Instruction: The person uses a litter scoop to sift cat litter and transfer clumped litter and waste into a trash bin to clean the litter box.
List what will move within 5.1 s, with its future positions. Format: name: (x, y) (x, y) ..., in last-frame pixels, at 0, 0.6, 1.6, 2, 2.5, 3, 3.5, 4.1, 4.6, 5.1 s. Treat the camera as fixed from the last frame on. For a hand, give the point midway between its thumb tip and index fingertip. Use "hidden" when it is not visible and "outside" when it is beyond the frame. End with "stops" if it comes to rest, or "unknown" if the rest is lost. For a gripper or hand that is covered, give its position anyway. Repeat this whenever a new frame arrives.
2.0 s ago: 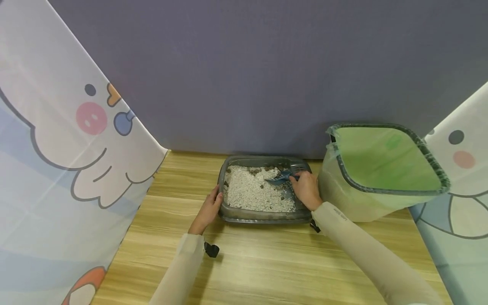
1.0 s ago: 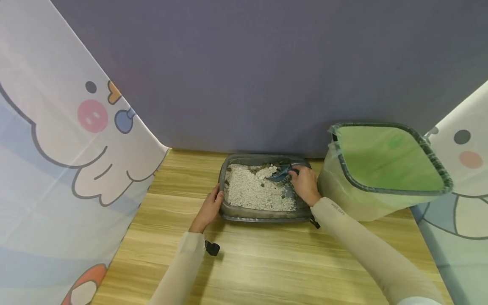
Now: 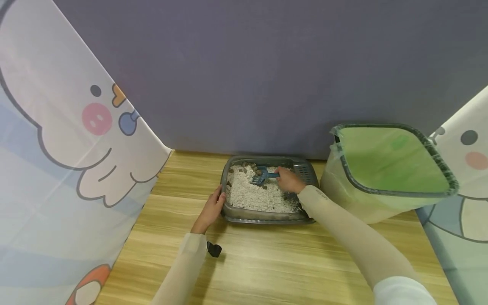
blue slotted litter scoop: (264, 176) (263, 176) (272, 170) (277, 167) (274, 172) (277, 170) (278, 170) (319, 141) (412, 147) (430, 145)
right hand: (276, 176) (280, 181) (294, 179) (299, 178) (297, 180) (300, 179) (300, 180) (354, 158) (460, 165) outside

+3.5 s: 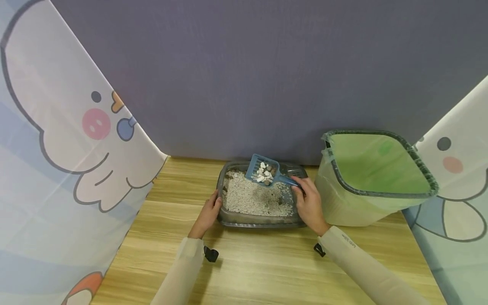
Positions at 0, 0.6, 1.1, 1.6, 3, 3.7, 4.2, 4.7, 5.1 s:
blue slotted litter scoop: (273, 174) (311, 145) (395, 151) (411, 149) (276, 205) (255, 207) (251, 207) (250, 201) (258, 185)
right hand: (294, 183) (344, 160) (437, 166) (463, 169) (290, 200) (264, 211) (259, 209) (262, 205) (277, 195)

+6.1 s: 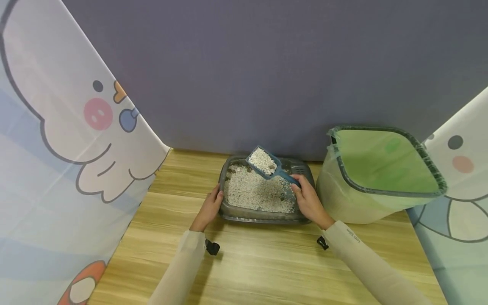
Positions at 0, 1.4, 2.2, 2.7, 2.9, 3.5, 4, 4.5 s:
blue slotted litter scoop: (273, 168) (274, 172) (279, 175) (275, 177) (278, 174) (278, 170) (281, 169) (298, 151)
right hand: (292, 182) (293, 183) (299, 185) (298, 185) (299, 183) (302, 182) (303, 180) (329, 165)

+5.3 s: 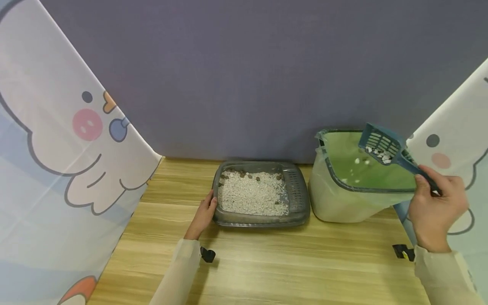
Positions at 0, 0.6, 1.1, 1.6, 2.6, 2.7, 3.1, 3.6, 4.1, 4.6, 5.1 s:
blue slotted litter scoop: (394, 153) (395, 143) (279, 189) (268, 180) (251, 177) (250, 177) (244, 175) (240, 182) (251, 176) (261, 173) (265, 168)
right hand: (431, 170) (429, 170) (297, 188) (279, 182) (266, 176) (263, 174) (256, 173) (252, 183) (271, 181) (284, 183) (287, 181)

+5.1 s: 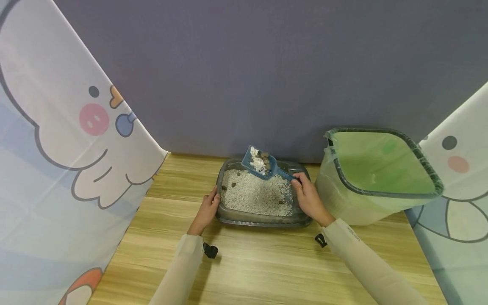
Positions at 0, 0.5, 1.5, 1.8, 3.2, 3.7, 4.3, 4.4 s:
blue slotted litter scoop: (270, 168) (272, 166) (354, 135) (391, 146) hidden (400, 161) (288, 196) (287, 196)
right hand: (293, 182) (296, 179) (392, 150) (429, 161) unknown

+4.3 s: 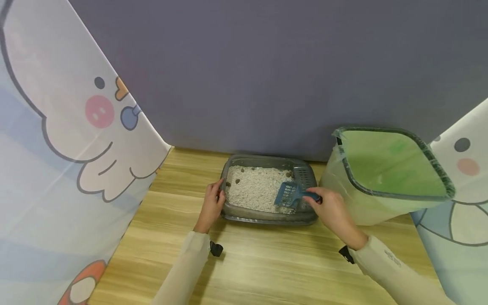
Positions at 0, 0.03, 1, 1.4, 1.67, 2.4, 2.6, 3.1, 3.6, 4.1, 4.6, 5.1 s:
blue slotted litter scoop: (294, 195) (293, 195) (253, 180) (248, 180) (247, 192) (252, 187) (261, 178) (272, 170) (282, 168) (296, 153) (387, 141) (408, 158)
right hand: (306, 196) (304, 196) (266, 178) (261, 181) (261, 194) (269, 195) (278, 191) (295, 180) (302, 177) (326, 167) (421, 159) (454, 178)

